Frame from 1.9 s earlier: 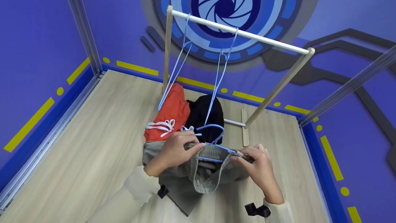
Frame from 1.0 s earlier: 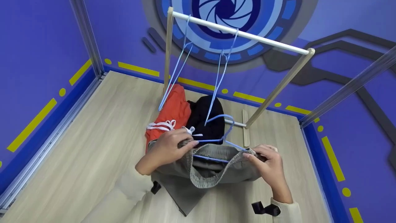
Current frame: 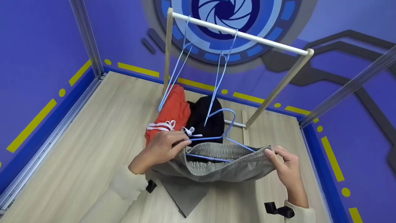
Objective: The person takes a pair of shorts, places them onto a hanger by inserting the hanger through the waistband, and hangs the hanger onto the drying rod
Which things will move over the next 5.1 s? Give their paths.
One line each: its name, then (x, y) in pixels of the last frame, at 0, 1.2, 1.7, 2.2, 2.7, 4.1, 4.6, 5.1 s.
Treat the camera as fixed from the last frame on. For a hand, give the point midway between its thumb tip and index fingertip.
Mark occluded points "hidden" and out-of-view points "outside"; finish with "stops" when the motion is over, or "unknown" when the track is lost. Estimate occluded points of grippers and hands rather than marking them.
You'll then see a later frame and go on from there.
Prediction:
grey shorts: (205, 177) (208, 177) (208, 178) (208, 178) (209, 179) (222, 179) (230, 172) (243, 168)
light blue hanger: (222, 141) (230, 138) (235, 136) (235, 140) (239, 146) (254, 142) (271, 135) (287, 127)
left hand: (191, 146) (188, 139) (191, 145) (188, 149) (192, 151) (191, 139) (187, 147) (181, 150)
right hand: (269, 157) (268, 159) (273, 158) (268, 168) (273, 180) (293, 185) (308, 183) (319, 181)

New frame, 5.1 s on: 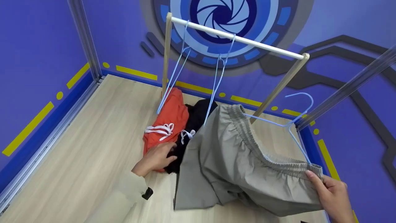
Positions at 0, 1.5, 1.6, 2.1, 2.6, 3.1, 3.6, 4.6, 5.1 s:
grey shorts: (241, 170) (263, 143) (263, 141) (255, 132) (251, 130) (250, 128) stops
light blue hanger: (285, 130) (312, 103) (311, 101) (298, 94) (291, 90) (287, 87) (286, 83) (278, 86) (277, 85)
black shorts with white drawstring: (189, 131) (189, 131) (189, 131) (189, 131) (189, 131) (189, 139) (191, 147) (191, 152) (195, 152)
left hand: (179, 153) (171, 154) (173, 155) (182, 159) (188, 157) (187, 156) (189, 160) (193, 163) (190, 155)
right hand: (317, 183) (322, 160) (321, 158) (309, 149) (302, 143) (296, 135) (294, 130) (282, 130) (273, 141)

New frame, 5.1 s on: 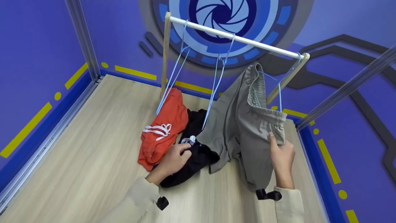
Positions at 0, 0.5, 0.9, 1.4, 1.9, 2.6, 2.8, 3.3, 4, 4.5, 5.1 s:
black shorts with white drawstring: (194, 155) (194, 154) (196, 154) (199, 154) (200, 155) (201, 159) (201, 161) (201, 163) (198, 166) (199, 167) (203, 168)
left hand: (189, 155) (190, 155) (190, 155) (197, 153) (200, 155) (202, 157) (202, 158) (202, 158) (199, 156) stops
right hand: (273, 142) (260, 150) (276, 152) (259, 154) (240, 154) (225, 157) (223, 157) (221, 159) (232, 158) (242, 156) (252, 151)

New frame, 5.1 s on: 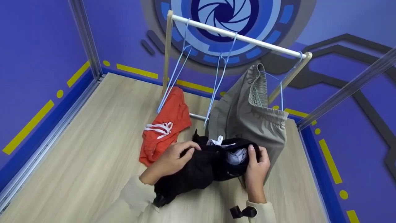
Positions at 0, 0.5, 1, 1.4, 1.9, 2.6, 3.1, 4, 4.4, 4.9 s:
black shorts with white drawstring: (204, 166) (206, 167) (209, 169) (210, 170) (212, 170) (209, 163) (206, 159) (196, 165) (194, 168) (194, 169)
left hand: (200, 152) (198, 155) (201, 162) (200, 162) (195, 170) (186, 147) (184, 142) (186, 145) (186, 147) (190, 145)

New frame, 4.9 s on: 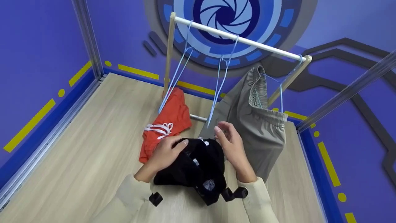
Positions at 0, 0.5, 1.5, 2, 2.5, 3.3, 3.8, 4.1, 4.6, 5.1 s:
light blue hanger: (221, 82) (221, 82) (220, 81) (218, 80) (214, 79) (225, 78) (236, 74) (239, 78) (239, 87) (235, 93)
left hand: (190, 145) (189, 145) (188, 145) (188, 144) (189, 146) (188, 146) (187, 147) (186, 147) (183, 145) (179, 142)
right hand: (219, 129) (213, 122) (210, 119) (218, 117) (223, 117) (230, 120) (238, 121) (242, 126) (245, 135) (246, 142)

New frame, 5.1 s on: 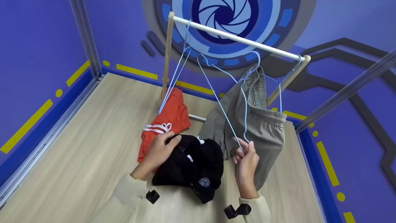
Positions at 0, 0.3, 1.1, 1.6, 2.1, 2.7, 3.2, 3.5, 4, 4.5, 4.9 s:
light blue hanger: (234, 94) (232, 98) (232, 121) (232, 128) (234, 136) (232, 148) (235, 154) (228, 155) (225, 154) (224, 161) (216, 161)
left hand: (177, 143) (177, 141) (174, 138) (172, 137) (170, 135) (169, 134) (169, 134) (172, 136) (178, 135) (179, 138) (182, 142)
right hand: (245, 142) (246, 147) (250, 168) (252, 175) (257, 181) (262, 189) (272, 190) (270, 189) (266, 189) (266, 191) (257, 191)

